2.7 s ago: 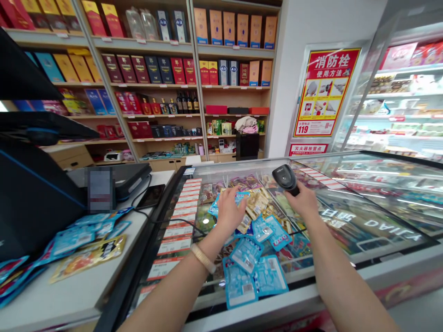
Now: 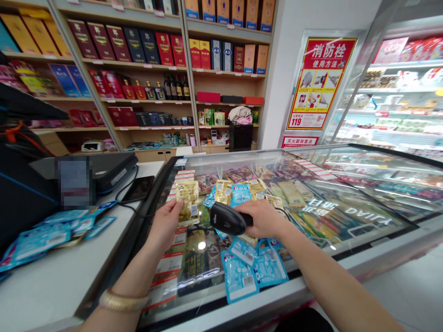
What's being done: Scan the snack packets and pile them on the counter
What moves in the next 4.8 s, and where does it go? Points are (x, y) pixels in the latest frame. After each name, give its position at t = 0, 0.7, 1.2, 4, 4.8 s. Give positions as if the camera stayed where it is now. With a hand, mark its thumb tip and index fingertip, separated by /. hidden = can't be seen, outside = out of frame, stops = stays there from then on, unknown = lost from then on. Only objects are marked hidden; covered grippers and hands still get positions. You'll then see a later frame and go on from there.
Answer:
black barcode scanner: (229, 219) (229, 222) (236, 208) (242, 199) (233, 215)
gold snack packet: (188, 203) (188, 203) (187, 204) (253, 235) (253, 235)
blue snack packet: hidden hidden hidden (107, 231) (181, 201)
left hand: (188, 200)/(189, 199) (188, 200)/(189, 199) (186, 201)/(187, 199) (93, 234)/(85, 227) (174, 198)/(182, 198)
right hand: (243, 227)/(232, 218) (242, 229)/(233, 221) (248, 217)/(239, 209) (253, 210)/(243, 198) (245, 223)/(234, 212)

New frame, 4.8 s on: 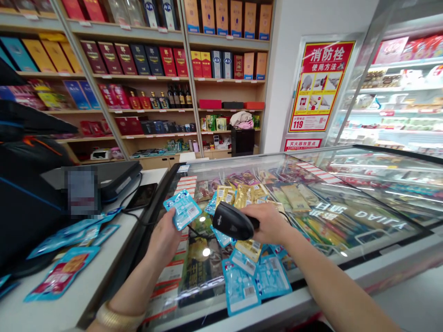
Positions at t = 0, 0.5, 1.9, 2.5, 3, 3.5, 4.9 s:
black barcode scanner: (234, 222) (232, 222) (284, 173) (277, 175) (259, 188) (251, 196) (238, 213)
blue snack packet: (183, 208) (193, 208) (236, 188) (240, 191) stops
blue and red snack packet: (63, 273) (63, 273) (63, 273) (63, 273) (65, 271) (111, 238) (197, 209)
left hand: (176, 206)/(183, 205) (196, 216)/(190, 209) (241, 190)/(235, 191) (200, 217)/(196, 204) (70, 275)/(51, 286) (121, 241)/(104, 242) (198, 211)/(194, 208)
right hand: (246, 230)/(234, 220) (245, 231)/(233, 221) (284, 186)/(286, 181) (278, 189)/(279, 181) (264, 201)/(261, 190) (256, 208)/(252, 198) (248, 225)/(243, 217)

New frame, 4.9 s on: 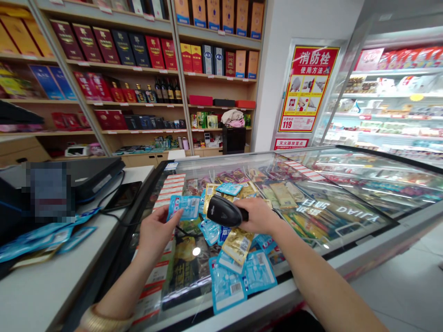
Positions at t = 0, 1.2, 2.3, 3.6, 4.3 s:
black barcode scanner: (226, 211) (226, 211) (268, 173) (240, 196) (221, 213)
blue and red snack packet: (183, 207) (183, 208) (234, 189) hidden hidden
blue snack packet: hidden hidden hidden (53, 232) (73, 215)
left hand: (185, 210)/(181, 207) (184, 210)/(180, 207) (231, 189)/(225, 179) (56, 225)/(27, 234) (73, 219)/(60, 214)
right hand: (236, 223)/(231, 215) (235, 223)/(232, 216) (270, 186)/(271, 182) (243, 207)/(241, 199) (231, 223)/(222, 212)

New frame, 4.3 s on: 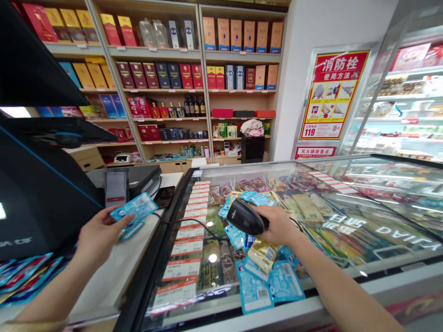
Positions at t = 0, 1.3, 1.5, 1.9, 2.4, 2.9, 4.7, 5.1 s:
black barcode scanner: (246, 218) (236, 222) (237, 222) (236, 221) (257, 204) (302, 180) (273, 194) (269, 196)
blue snack packet: (134, 209) (206, 214) (206, 214) (205, 214) (206, 211) (256, 194) hidden hidden
blue snack packet: hidden hidden hidden hidden hidden hidden (156, 198) (194, 198)
left hand: (135, 212)/(126, 208) (206, 213)/(203, 208) (206, 214)/(202, 208) (206, 214)/(202, 209) (207, 210)/(203, 206) (253, 191)/(248, 183) (152, 199)/(149, 201) (196, 206)/(193, 198)
right hand: (256, 228)/(247, 217) (249, 233)/(240, 224) (248, 233)/(240, 223) (249, 233)/(241, 224) (265, 217)/(259, 206) (301, 192)/(302, 187) (278, 207)/(275, 199) (273, 209)/(272, 204)

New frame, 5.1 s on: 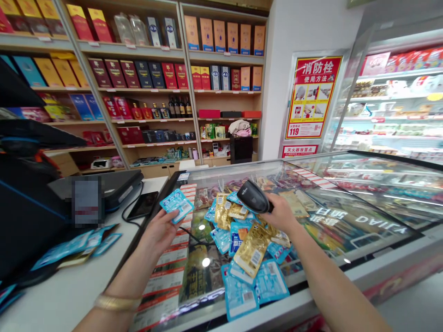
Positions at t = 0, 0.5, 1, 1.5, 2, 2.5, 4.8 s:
black barcode scanner: (255, 197) (235, 218) (232, 222) (231, 224) (232, 222) (275, 181) (262, 190)
blue snack packet: (176, 205) (193, 214) (195, 219) (197, 221) (196, 220) (229, 201) hidden
left hand: (179, 212)/(175, 204) (199, 220)/(192, 214) (202, 223)/(196, 217) (204, 224)/(198, 221) (202, 224)/(197, 219) (230, 206)/(225, 194) unknown
right hand: (259, 210)/(257, 205) (243, 231)/(239, 223) (241, 235)/(235, 225) (240, 236)/(236, 228) (242, 233)/(236, 224) (275, 194)/(276, 188) (265, 203)/(265, 195)

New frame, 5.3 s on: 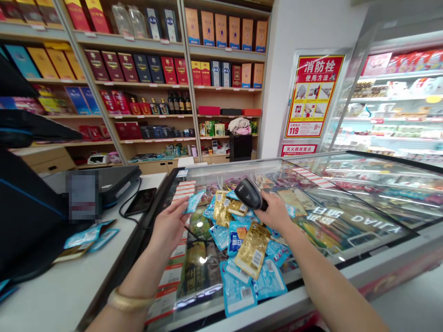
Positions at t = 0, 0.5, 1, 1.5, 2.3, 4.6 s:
black barcode scanner: (251, 195) (240, 209) (235, 216) (234, 217) (241, 207) (256, 193)
blue snack packet: (193, 202) (199, 208) (199, 209) (200, 210) (201, 209) hidden
blue snack packet: (82, 237) (82, 237) (82, 237) (82, 237) (82, 237) (103, 221)
left hand: (186, 202)/(185, 198) (199, 210)/(193, 206) (200, 210)/(193, 205) (200, 210)/(194, 205) (200, 208)/(195, 203) (110, 218)/(93, 217)
right hand: (256, 208)/(253, 200) (248, 222)/(243, 215) (245, 227)/(240, 222) (243, 228)/(240, 222) (250, 219)/(246, 212) (261, 205)/(259, 199)

